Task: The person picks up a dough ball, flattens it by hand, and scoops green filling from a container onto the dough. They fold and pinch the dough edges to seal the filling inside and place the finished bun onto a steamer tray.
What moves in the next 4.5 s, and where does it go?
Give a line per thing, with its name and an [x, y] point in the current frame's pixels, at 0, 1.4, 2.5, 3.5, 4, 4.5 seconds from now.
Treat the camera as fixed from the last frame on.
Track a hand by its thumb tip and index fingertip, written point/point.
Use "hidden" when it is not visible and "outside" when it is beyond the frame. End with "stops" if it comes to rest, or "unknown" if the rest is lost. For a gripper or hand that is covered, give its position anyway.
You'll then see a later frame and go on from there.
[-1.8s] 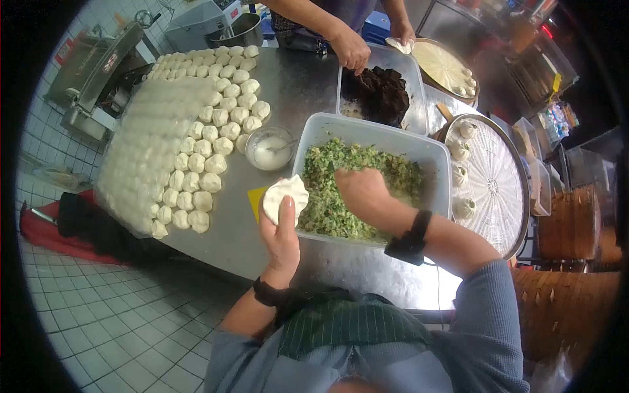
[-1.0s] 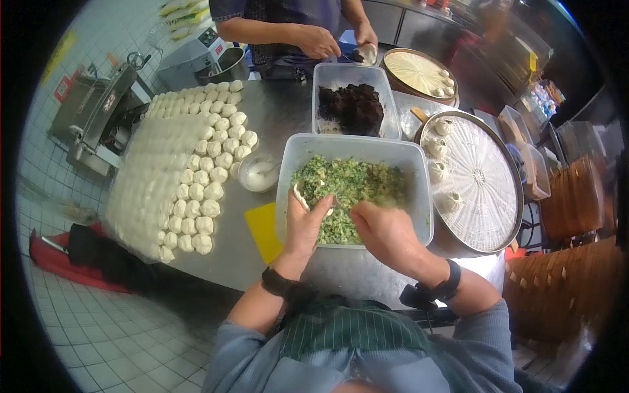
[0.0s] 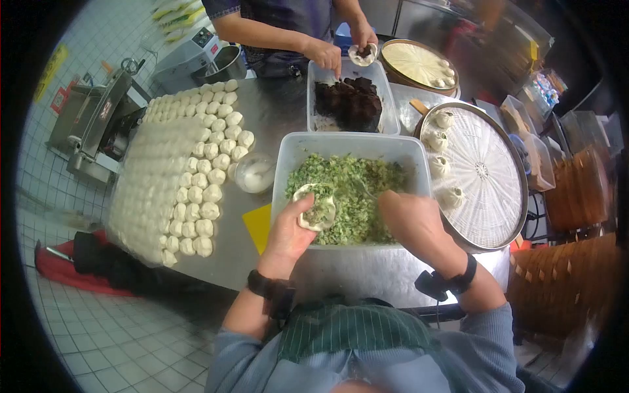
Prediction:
white dough wrapper / filled bun: [314, 207] [322, 207] [341, 232] [334, 226] [331, 221] [331, 216]
metal fork: [368, 192] [381, 207] hidden hidden hidden hidden
left hand: [313, 204]/[317, 185] [321, 201]/[325, 183] [343, 228]/[351, 212] [331, 221]/[342, 206] [326, 217]/[338, 204] [321, 215]/[334, 196]
right hand: [392, 210]/[395, 212] [395, 217]/[394, 218] [351, 218]/[352, 209] [349, 217]/[350, 208] [349, 216]/[351, 207] [348, 216]/[350, 202]

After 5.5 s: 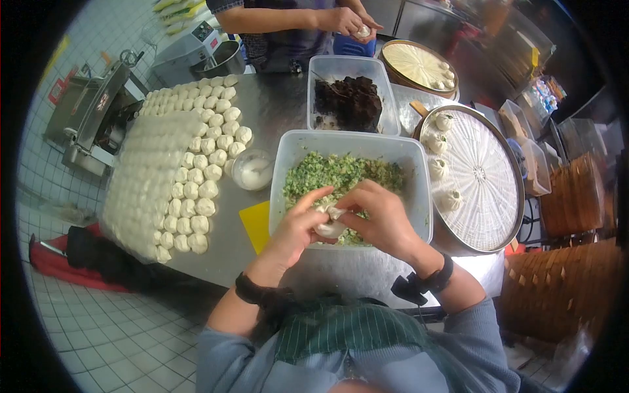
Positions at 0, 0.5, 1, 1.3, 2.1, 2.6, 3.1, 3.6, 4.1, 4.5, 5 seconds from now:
white dough wrapper / filled bun: [330, 223] [329, 227] [323, 238] [324, 226] [308, 240] [262, 220] [254, 230] [259, 221] [295, 241] [336, 247] [430, 231]
left hand: [324, 216]/[336, 196] [330, 214]/[341, 198] [314, 186]/[339, 220] [299, 187]/[335, 215] [283, 189]/[321, 220] [233, 172]/[269, 196] [217, 197]/[251, 220] [222, 186]/[257, 209] [265, 197]/[302, 227] [327, 206]/[358, 242] [394, 210]/[406, 224]
right hand: [344, 218]/[343, 206] [339, 221]/[335, 208] [336, 235]/[330, 221] [342, 227]/[339, 214] [322, 243]/[311, 228] [261, 224]/[253, 212] [305, 209]/[306, 206] [282, 198]/[284, 194] [291, 239]/[290, 230] [351, 249]/[344, 227] [437, 250]/[446, 221]

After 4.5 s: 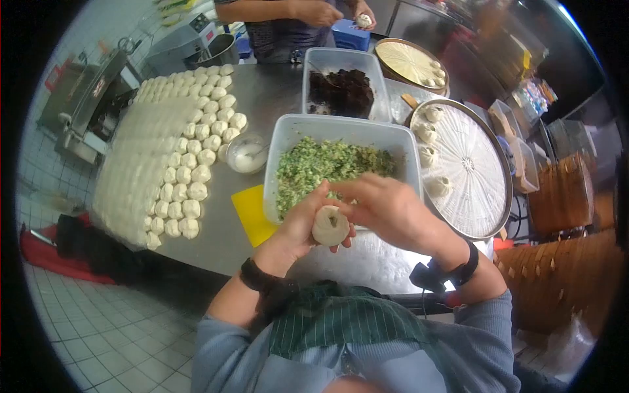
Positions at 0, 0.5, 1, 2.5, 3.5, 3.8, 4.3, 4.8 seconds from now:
white dough wrapper / filled bun: [330, 225] [427, 212] [460, 206] [459, 211] stops
white dough ball / wrapper: [189, 227] [189, 227] [189, 227] [206, 244] [216, 240] [212, 243] [201, 245] [198, 270]
left hand: [324, 179]/[354, 216] [387, 186]/[399, 203] [274, 200]/[298, 205] [198, 251]/[200, 239] [208, 226]/[214, 231] [191, 230]/[198, 232] [174, 229]/[194, 225] [156, 247]/[198, 236]
right hand: [348, 217]/[342, 194] [429, 228]/[437, 198] [460, 208]/[469, 196] [194, 239]/[200, 235] [232, 267]/[217, 253] [217, 236]/[217, 227] [194, 233]/[192, 226] [197, 244]/[193, 236]

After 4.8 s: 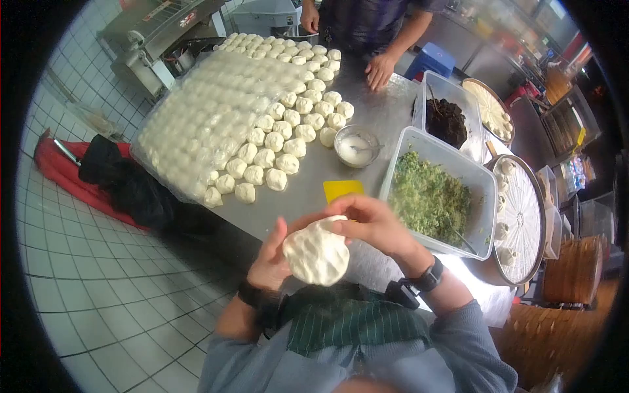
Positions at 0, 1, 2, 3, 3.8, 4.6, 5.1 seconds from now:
white dough ball / wrapper: [316, 253] [294, 219] [438, 195] [440, 191] [438, 185] [440, 189] [462, 202]
metal fork: [461, 237] hidden hidden [453, 214] [447, 212] [459, 204] hidden
left hand: [281, 216]/[331, 217] [285, 212]/[299, 207] [415, 191]/[412, 180] [429, 200]/[416, 174] [420, 177]/[411, 169] [430, 190]/[422, 172] [438, 198]/[438, 184]
right hand: [334, 225]/[326, 215] [394, 174]/[393, 157] [453, 235]/[453, 235] [473, 227]/[465, 229] [461, 220]/[453, 223] [479, 222]/[476, 222] [445, 223]/[447, 223]

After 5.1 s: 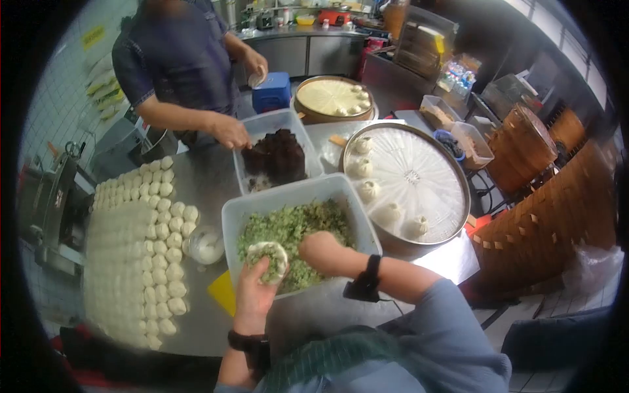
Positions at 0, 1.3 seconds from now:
white dough ball / wrapper: [267, 262] [293, 276]
left hand: [265, 261]/[263, 245] [294, 274]/[297, 260]
right hand: [311, 260]/[314, 258] [302, 269]/[301, 262]

